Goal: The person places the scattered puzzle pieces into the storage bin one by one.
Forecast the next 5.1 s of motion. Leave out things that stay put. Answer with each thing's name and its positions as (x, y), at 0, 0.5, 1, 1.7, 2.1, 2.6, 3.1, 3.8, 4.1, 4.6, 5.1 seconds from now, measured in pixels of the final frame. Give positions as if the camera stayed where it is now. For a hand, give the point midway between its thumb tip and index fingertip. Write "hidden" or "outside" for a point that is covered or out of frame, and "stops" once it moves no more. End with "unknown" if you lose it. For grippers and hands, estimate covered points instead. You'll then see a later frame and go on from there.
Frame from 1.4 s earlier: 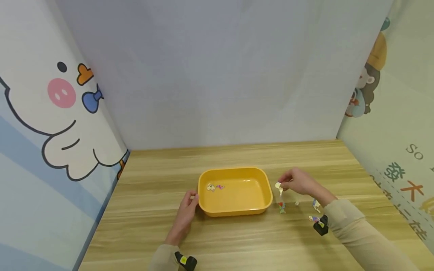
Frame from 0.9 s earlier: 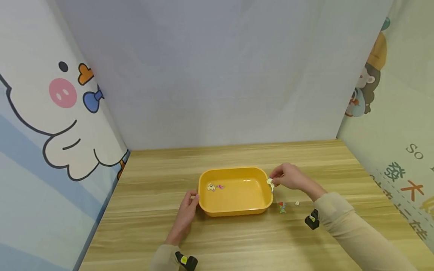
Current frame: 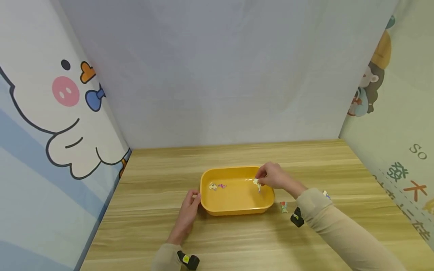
pale yellow figure-shaped puzzle piece: (257, 183) (249, 185) (244, 183) (237, 182) (236, 183) (233, 186) stops
right hand: (252, 178) (246, 179) (240, 178) (234, 177) (232, 178) (229, 181) (228, 181) (228, 181) (228, 180) (229, 181) (233, 177)

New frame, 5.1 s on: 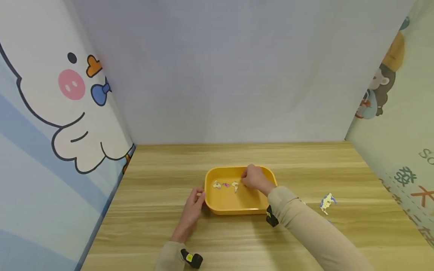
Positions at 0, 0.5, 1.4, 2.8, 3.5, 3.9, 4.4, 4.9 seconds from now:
right hand: (238, 177) (241, 176) (274, 171) (281, 198) (282, 201) (281, 200) (281, 197) (283, 193)

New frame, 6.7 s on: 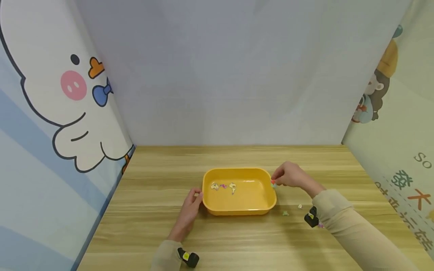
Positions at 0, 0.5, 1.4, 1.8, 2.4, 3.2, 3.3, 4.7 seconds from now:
red and teal puzzle piece: (274, 184) (262, 182) (247, 182) (245, 184) (241, 185) stops
right hand: (268, 178) (257, 177) (243, 178) (241, 179) (236, 181) stops

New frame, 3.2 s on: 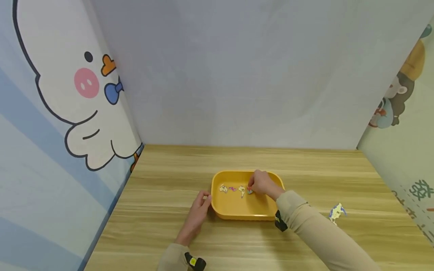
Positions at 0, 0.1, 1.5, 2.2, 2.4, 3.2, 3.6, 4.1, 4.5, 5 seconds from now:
right hand: (244, 185) (244, 185) (246, 185) (251, 182) (253, 180) (266, 179) (275, 178) (288, 183) (299, 194) (304, 205)

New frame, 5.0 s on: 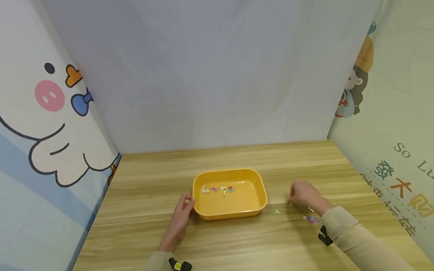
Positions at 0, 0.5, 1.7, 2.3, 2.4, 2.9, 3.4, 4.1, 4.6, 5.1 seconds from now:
tiny white puzzle piece: (291, 203) hidden (289, 202) (289, 200) (288, 195) (284, 190) (278, 183) (261, 181) (253, 183) (249, 182)
right hand: (283, 197) (284, 201) (282, 199) (283, 195) (281, 192) (278, 186) (272, 181) (256, 177) (249, 179) (244, 179)

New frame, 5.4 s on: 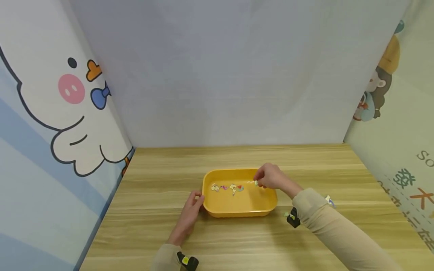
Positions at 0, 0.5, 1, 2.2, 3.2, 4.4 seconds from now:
tiny white puzzle piece: (256, 183) (254, 183) (251, 183) (246, 188) stops
right hand: (253, 179) (251, 179) (247, 180) (243, 183) (243, 183) (262, 181)

